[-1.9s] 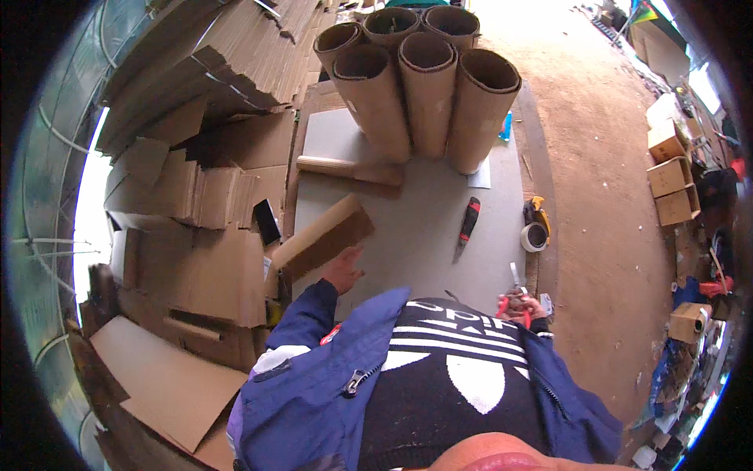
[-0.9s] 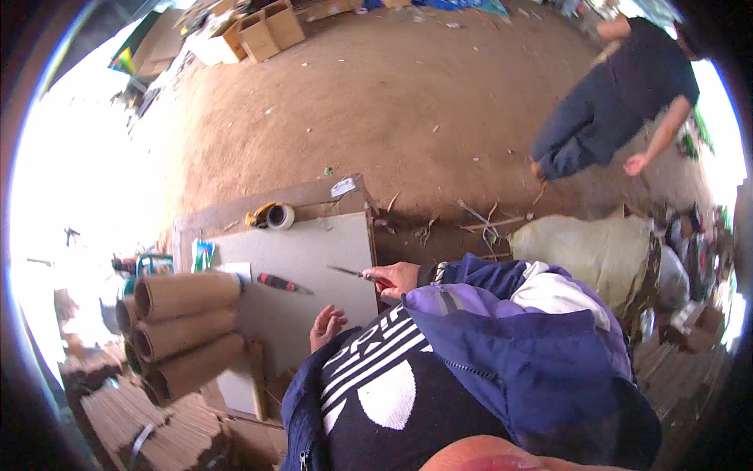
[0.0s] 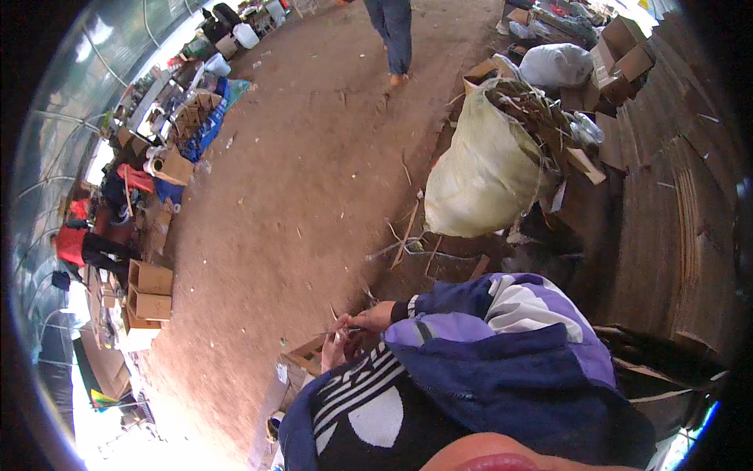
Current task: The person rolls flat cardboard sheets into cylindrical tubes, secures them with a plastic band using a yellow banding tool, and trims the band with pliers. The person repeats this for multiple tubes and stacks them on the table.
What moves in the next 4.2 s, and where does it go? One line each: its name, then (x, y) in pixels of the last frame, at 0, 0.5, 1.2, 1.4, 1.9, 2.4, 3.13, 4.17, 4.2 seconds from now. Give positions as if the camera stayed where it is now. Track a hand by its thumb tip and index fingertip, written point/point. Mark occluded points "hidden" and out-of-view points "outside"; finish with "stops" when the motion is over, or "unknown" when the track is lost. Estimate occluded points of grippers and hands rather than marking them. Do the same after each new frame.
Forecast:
red-handled pliers: (349, 331) (372, 313) (346, 227) (341, 213) (359, 212) (378, 218) (378, 328) (345, 415) (349, 415)
left hand: (334, 332)/(346, 316) (360, 306)/(374, 300) (333, 213)/(344, 213) (329, 197)/(340, 199) (346, 199)/(354, 202) (360, 197)/(368, 195) (352, 365)/(357, 348) (374, 429)/(377, 422) (378, 428)/(382, 421)
right hand: (367, 336)/(349, 326) (386, 323)/(372, 309) (356, 237)/(347, 222) (347, 220)/(339, 206) (370, 214)/(360, 207) (389, 220)/(383, 217) (390, 332)/(378, 326) (358, 413)/(347, 414) (362, 413)/(349, 413)

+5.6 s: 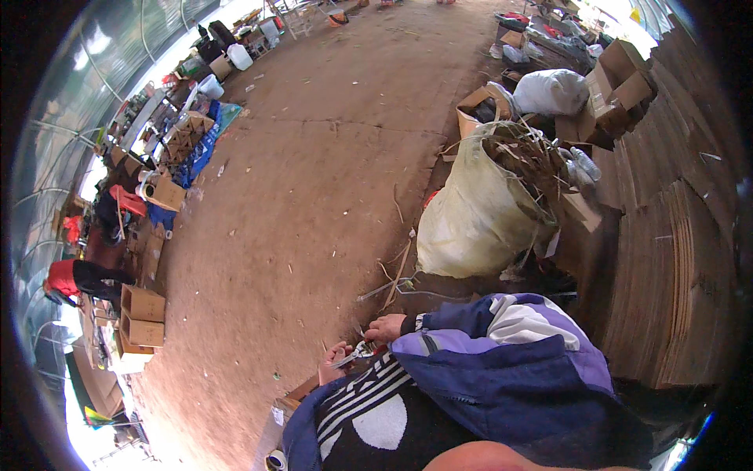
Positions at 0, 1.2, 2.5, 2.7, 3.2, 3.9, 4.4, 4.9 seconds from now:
red-handled pliers: (358, 352) (360, 341) (350, 394) (347, 421) (352, 459) (340, 468) (327, 469) (332, 428)
left hand: (339, 348)/(343, 343) (326, 333)/(336, 331) (321, 420)/(320, 413) (334, 461)/(334, 454) outside outside outside outside
right hand: (378, 347)/(366, 341) (380, 339)/(370, 326) (366, 384)/(346, 380) (360, 415)/(342, 410) (356, 453)/(341, 456) (340, 459)/(332, 463) (326, 462)/(319, 464) (339, 427)/(333, 424)

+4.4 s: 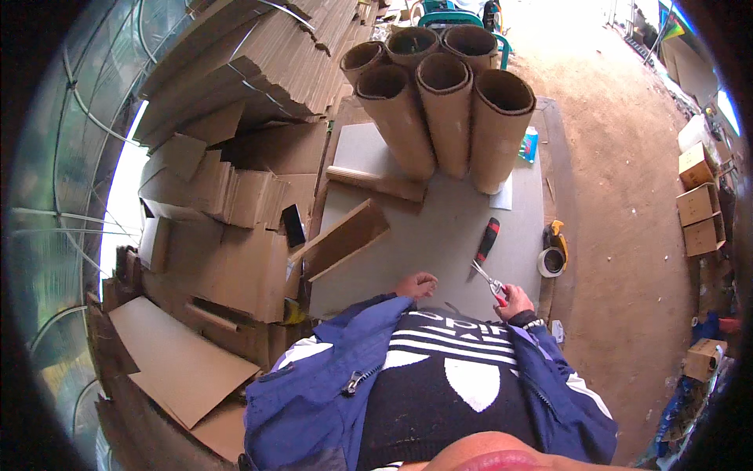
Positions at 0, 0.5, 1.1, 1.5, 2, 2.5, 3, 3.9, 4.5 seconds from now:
red-handled pliers: (494, 286) (501, 319) (488, 319) (490, 312) (492, 314) stops
rolled cardboard tube: (397, 120) (397, 120) (399, 122) (428, 158) (461, 180) stops
rolled cardboard tube: (498, 130) (498, 130) (498, 130) (498, 130) (498, 130) (498, 130) (492, 144) (497, 133) (497, 133)
rolled cardboard tube: (362, 71) (362, 71) (362, 71) (362, 71) (362, 71) (362, 71) (362, 71) (362, 71) (382, 96)
left hand: (433, 283)/(437, 283) (367, 118)/(366, 108) (393, 109)/(394, 104) (415, 131)/(419, 125) (472, 172)/(469, 170) (467, 122)/(490, 126) (466, 138)/(476, 149) (369, 74)/(362, 56) (367, 85)/(370, 77)
right hand: (498, 306)/(505, 290) (494, 328)/(501, 322) stops

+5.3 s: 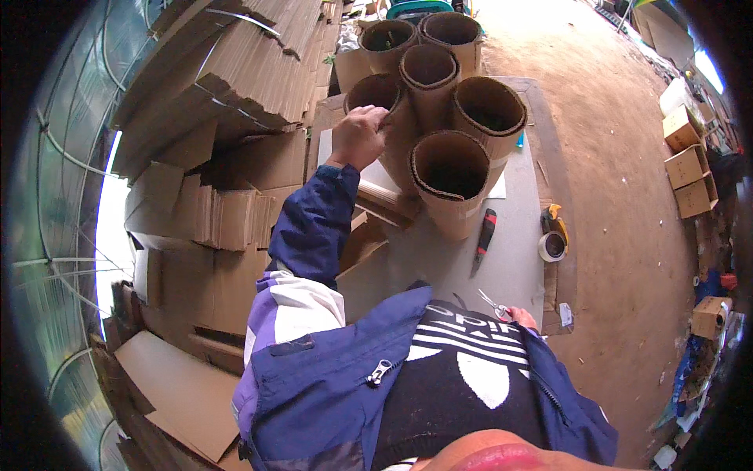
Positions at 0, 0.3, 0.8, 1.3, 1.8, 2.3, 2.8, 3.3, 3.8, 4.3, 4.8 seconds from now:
red-handled pliers: (500, 311) (497, 308) (499, 311) (499, 308) (496, 307) (492, 312) (494, 313) (495, 314) (495, 313) (495, 308) (507, 297)
rolled cardboard tube: (386, 127) (387, 129) (388, 130) (373, 142) (377, 203) (428, 240) (422, 242) stops
narrow rolled cardboard tube: (432, 86) (432, 86) (432, 86) (432, 86) (432, 86) (432, 86) (432, 86) (432, 86) (429, 83) (423, 101) (419, 98)
left hand: (387, 123)/(386, 113) (382, 125)/(381, 108) (377, 140)/(366, 124) (351, 145)/(344, 139) (334, 225)/(326, 217) (397, 269)/(393, 265) (402, 284)/(393, 234) (396, 165)/(395, 153) (424, 94)/(425, 83) (429, 117)/(426, 107) (426, 117)/(420, 101)

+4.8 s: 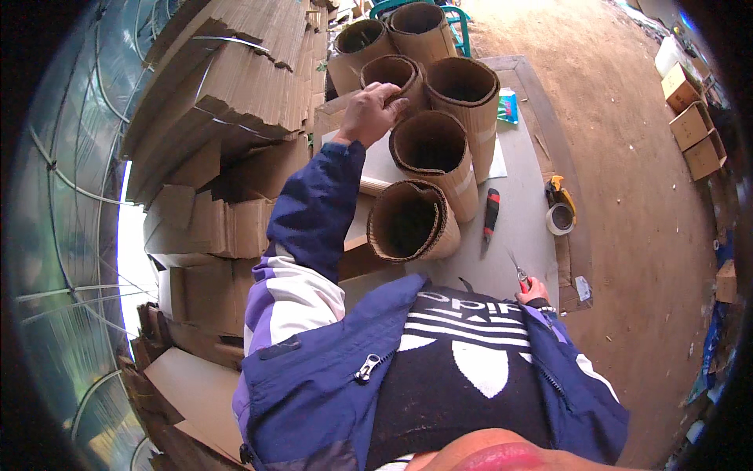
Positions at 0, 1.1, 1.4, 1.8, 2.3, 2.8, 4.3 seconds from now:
red-handled pliers: (521, 277) (528, 261) (521, 260) stops
rolled cardboard tube: (435, 159) (435, 159) (435, 159) (435, 159) (457, 157) (472, 167) (636, 379)
rolled cardboard tube: (467, 106) (467, 106) (467, 106) (467, 106) (486, 101) (502, 105) (664, 351)
rolled cardboard tube: (413, 221) (413, 221) (413, 221) (413, 221) (416, 215) (413, 222) (644, 311)
narrow rolled cardboard tube: (395, 87) (411, 83) stops
left hand: (405, 104)/(398, 91) (376, 121)/(369, 101) (379, 187)/(375, 160) (403, 186)/(420, 158) (393, 172)/(409, 144) (391, 184)/(400, 176) (642, 254)/(649, 248)
right hand: (518, 295)/(529, 280) (522, 278)/(542, 259) (517, 233)/(536, 215) (451, 121)/(451, 94) (476, 121)/(477, 118) (499, 130)/(496, 125) (667, 376)/(669, 373)

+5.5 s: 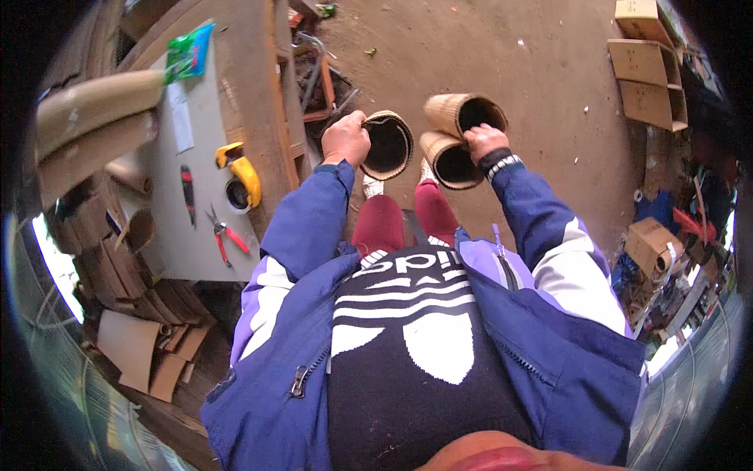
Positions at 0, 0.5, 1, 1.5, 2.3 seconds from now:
rolled cardboard tube: (451, 160) (463, 155) (461, 160) (467, 153) hidden
rolled cardboard tube: (385, 145) (434, 122) (440, 124) (438, 124) hidden
left hand: (359, 128)/(360, 123) (418, 114)/(416, 110) (430, 132)/(416, 114) (357, 190)/(353, 183) (58, 171)/(55, 174)
right hand: (472, 145)/(470, 143) (471, 130)/(469, 130) (472, 132)/(469, 129) (496, 206)/(496, 199) (457, 102)/(460, 92)

